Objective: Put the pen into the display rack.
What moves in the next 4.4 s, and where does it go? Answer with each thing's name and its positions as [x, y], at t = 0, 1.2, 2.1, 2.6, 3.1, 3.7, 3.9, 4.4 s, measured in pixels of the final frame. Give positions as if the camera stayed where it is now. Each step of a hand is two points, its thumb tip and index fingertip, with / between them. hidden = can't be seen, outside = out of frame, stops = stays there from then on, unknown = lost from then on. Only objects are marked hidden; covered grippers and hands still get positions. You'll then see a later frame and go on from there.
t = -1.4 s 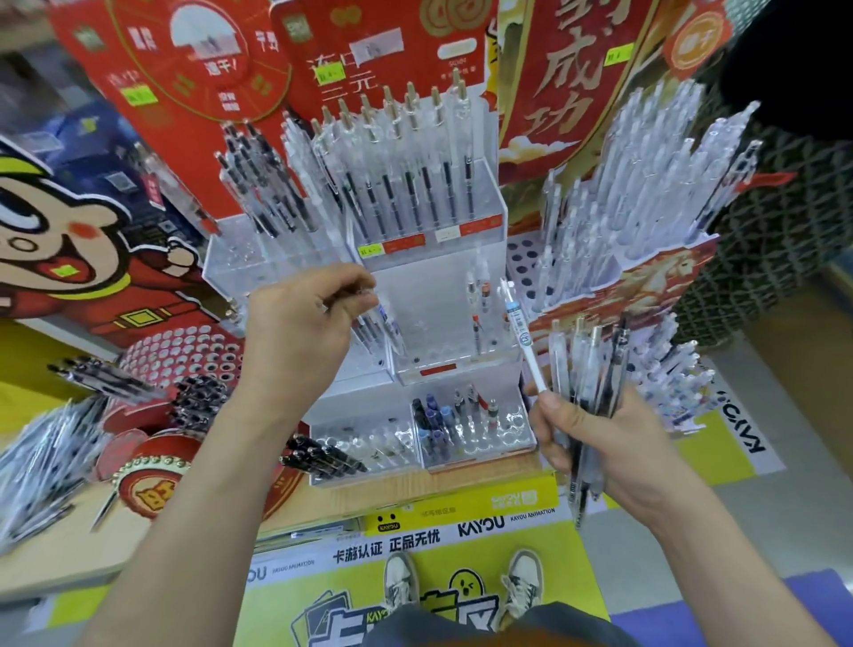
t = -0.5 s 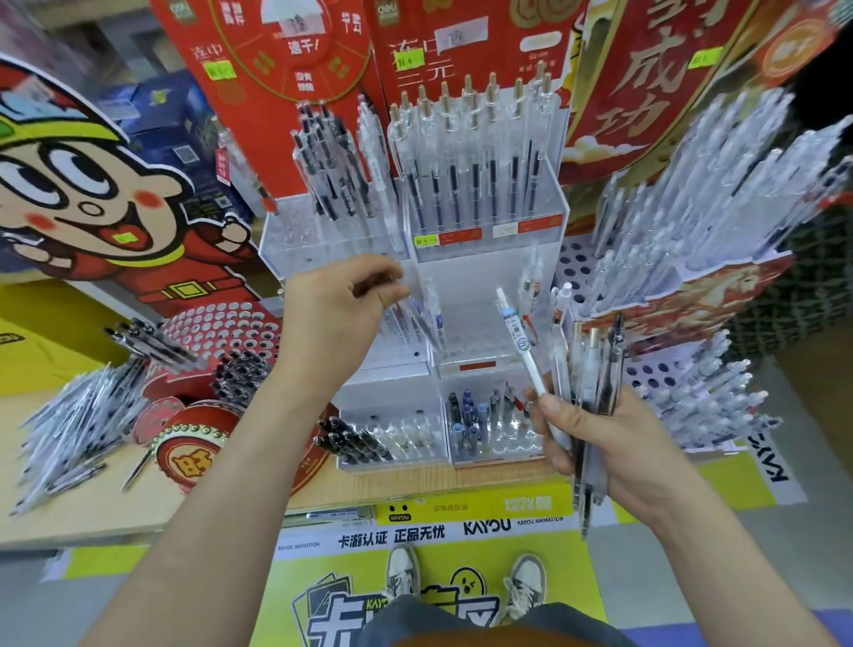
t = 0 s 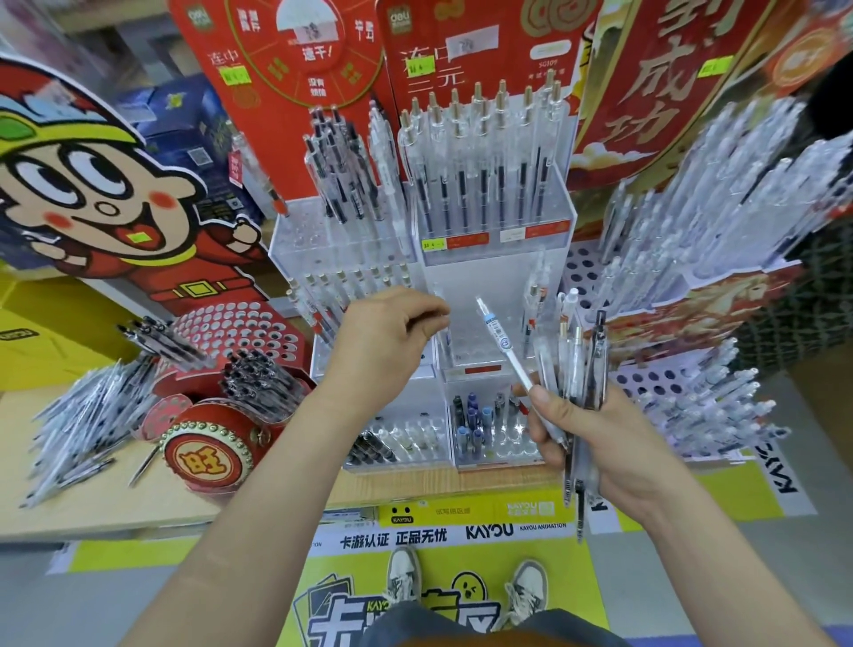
bunch of assorted pens: [577, 398] [728, 413] [831, 457] [807, 452] [791, 452] outside [852, 456] [830, 451]
white pen with light blue label: [510, 355] [559, 365] [674, 430] [687, 440] hidden hidden hidden hidden
grey-grip pen with blue label: hidden hidden hidden hidden [732, 414] [689, 363] [685, 393] [679, 411]
left hand: [441, 317]/[444, 307] [546, 341]/[562, 324] [661, 413]/[680, 409] [701, 440]/[684, 438] [684, 367]/[715, 362] [675, 331]/[688, 312] [685, 381]/[707, 371] [679, 399]/[696, 389]
right hand: [539, 401]/[509, 402] [670, 407]/[647, 387] [791, 412]/[761, 394] [768, 421]/[735, 406] [741, 420]/[716, 417] [825, 402]/[781, 395] [805, 413]/[761, 403] [779, 419]/[741, 404]

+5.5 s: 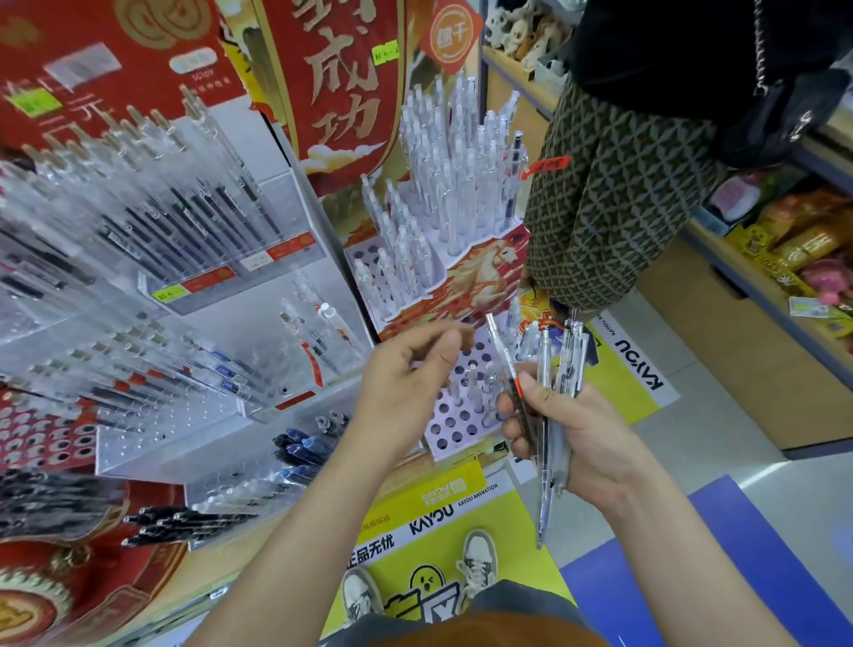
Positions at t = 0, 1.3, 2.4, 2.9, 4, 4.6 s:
bunch of assorted pens: [558, 400] [283, 415] [232, 428] [249, 421] [255, 413] [251, 427]
clear pen with red band: [513, 380] [135, 388] [163, 385] [168, 393] hidden hidden
clear pen with red band: hidden hidden [149, 425] [166, 417] [7, 400] [124, 404]
clear pen with black clip: hidden hidden hidden hidden [243, 354] [233, 369]
left hand: [461, 335]/[475, 328] [117, 369]/[103, 357] [173, 344]/[150, 355] [171, 332]/[155, 347] [39, 360]/[22, 337] [156, 383]/[146, 353]
right hand: [516, 382]/[505, 378] [238, 407]/[214, 380] [181, 408]/[186, 404] [183, 407]/[193, 397] [215, 388]/[202, 380] [213, 372]/[193, 344]

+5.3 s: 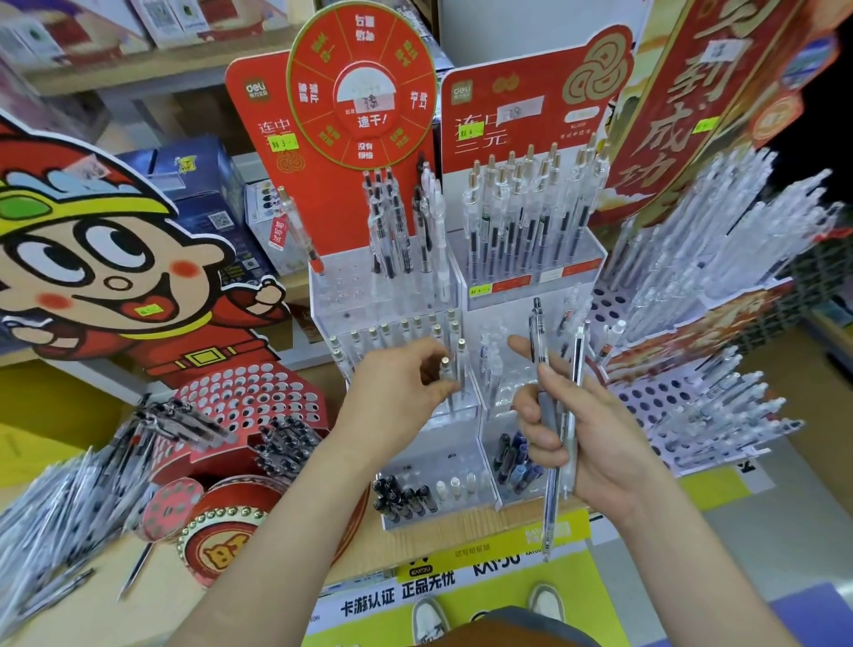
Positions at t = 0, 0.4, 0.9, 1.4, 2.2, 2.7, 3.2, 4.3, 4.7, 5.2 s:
bunch of assorted pens: [566, 420] [564, 432] [576, 441] [442, 435] [330, 441] [294, 448] [307, 446] hidden hidden hidden
clear pen with black clip: [541, 363] [512, 364] [411, 316] [191, 381] [162, 409] [171, 406] [186, 412] hidden hidden hidden
clear pen with red band: hidden hidden hidden hidden [327, 470] [287, 472] [300, 462] [288, 422] [363, 391] [382, 346]
white pen with light blue label: hidden hidden hidden [436, 402] [332, 423] [298, 433] [312, 431] [325, 411] [428, 414] [509, 405]
left hand: [463, 379]/[451, 354] [473, 328]/[483, 294] [375, 264]/[374, 252] [167, 347]/[157, 340] [171, 364]/[166, 358] [171, 361]/[166, 361] [184, 372]/[201, 373] [261, 359]/[252, 379] [315, 352]/[315, 336] [372, 318]/[362, 309]
right hand: [534, 368]/[502, 342] [527, 386]/[481, 386] [531, 395]/[510, 401] [403, 388]/[381, 386] [308, 414]/[269, 412] [265, 426]/[249, 402] [283, 410]/[266, 398] [302, 409]/[288, 422] [410, 397]/[393, 415] [509, 379]/[482, 370]

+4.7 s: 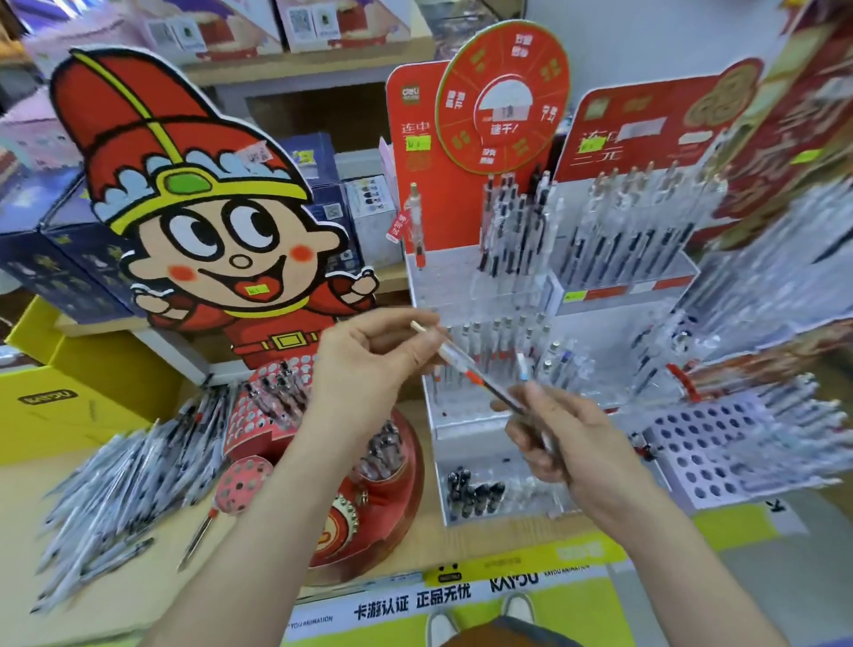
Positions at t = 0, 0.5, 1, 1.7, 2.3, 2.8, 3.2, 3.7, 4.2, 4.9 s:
clear pen with red band: [477, 379] [491, 339] [507, 344] [516, 357] [528, 355] hidden hidden hidden hidden hidden
white pen with light blue label: [536, 407] [614, 405] [612, 403] [615, 393] [632, 391] [647, 397] [683, 413] [807, 442] [781, 458] [777, 460]
left hand: [439, 337]/[439, 323] [481, 312]/[476, 302] [516, 317]/[493, 319] [531, 322]/[502, 343] [555, 324]/[533, 315] [601, 364]/[592, 358] [710, 406]/[714, 386] [830, 451]/[818, 432] [798, 461]/[783, 460] [789, 482]/[770, 471]
right hand: [523, 388]/[495, 407] [616, 380]/[585, 370] [611, 382]/[579, 372] [614, 379]/[583, 362] [642, 381]/[613, 363] [647, 392]/[640, 369] [676, 440]/[677, 413] [834, 445]/[825, 431] [798, 478]/[796, 463] [787, 473]/[799, 462]

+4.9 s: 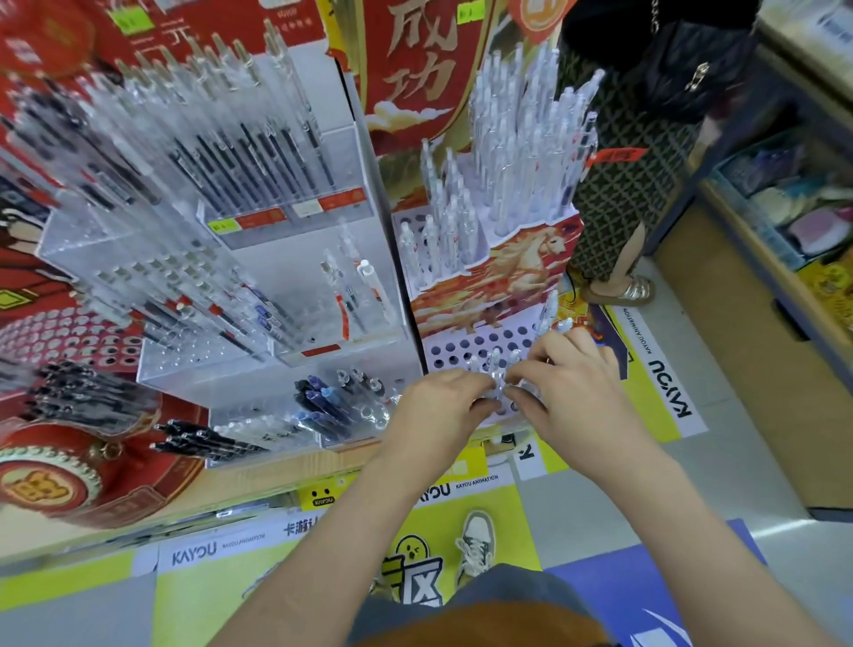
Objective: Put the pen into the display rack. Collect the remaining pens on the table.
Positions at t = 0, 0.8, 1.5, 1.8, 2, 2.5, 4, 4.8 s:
left hand: [499, 409]/[490, 399] outside outside outside outside outside outside outside
right hand: [509, 399]/[517, 388] [88, 454]/[31, 487] outside outside/[13, 500] outside/[11, 490] outside outside outside

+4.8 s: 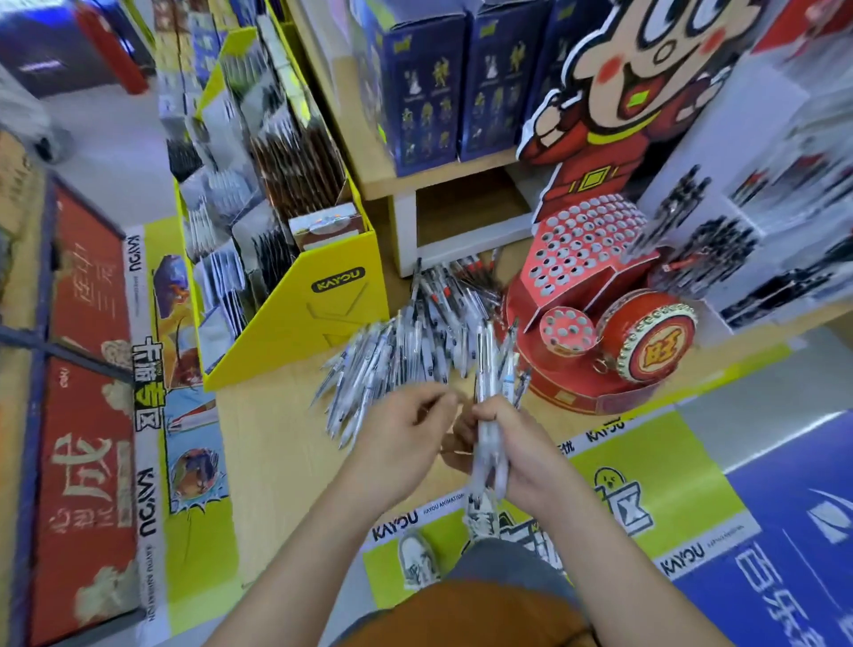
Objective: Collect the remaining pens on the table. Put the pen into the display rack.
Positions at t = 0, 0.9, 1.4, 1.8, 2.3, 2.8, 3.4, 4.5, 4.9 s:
bunch of white and clear pens: [492, 407] [627, 340] [799, 267] [783, 259] [780, 246] [807, 226] [807, 201] [790, 217] [785, 223]
clear pen with dark top: hidden [569, 250] [647, 184] [662, 202] [661, 208] [716, 180] hidden hidden hidden
white-grip pen with dark top: hidden hidden hidden hidden hidden [770, 221] [742, 150] [643, 197] [656, 207]
left hand: [451, 391]/[471, 396] [536, 211]/[545, 217] [613, 163]/[620, 146] [641, 188]/[660, 170] [654, 202]/[653, 184] [686, 151]/[709, 134] [713, 100]/[713, 82] [644, 170]/[651, 158] [648, 181]/[659, 169]
right hand: [462, 414]/[464, 424] [617, 372]/[617, 359] [781, 265]/[725, 263] [742, 258]/[717, 246] [738, 235]/[722, 222] [798, 210]/[710, 217] [776, 183]/[750, 187] [775, 201]/[704, 208] [751, 211]/[713, 205]

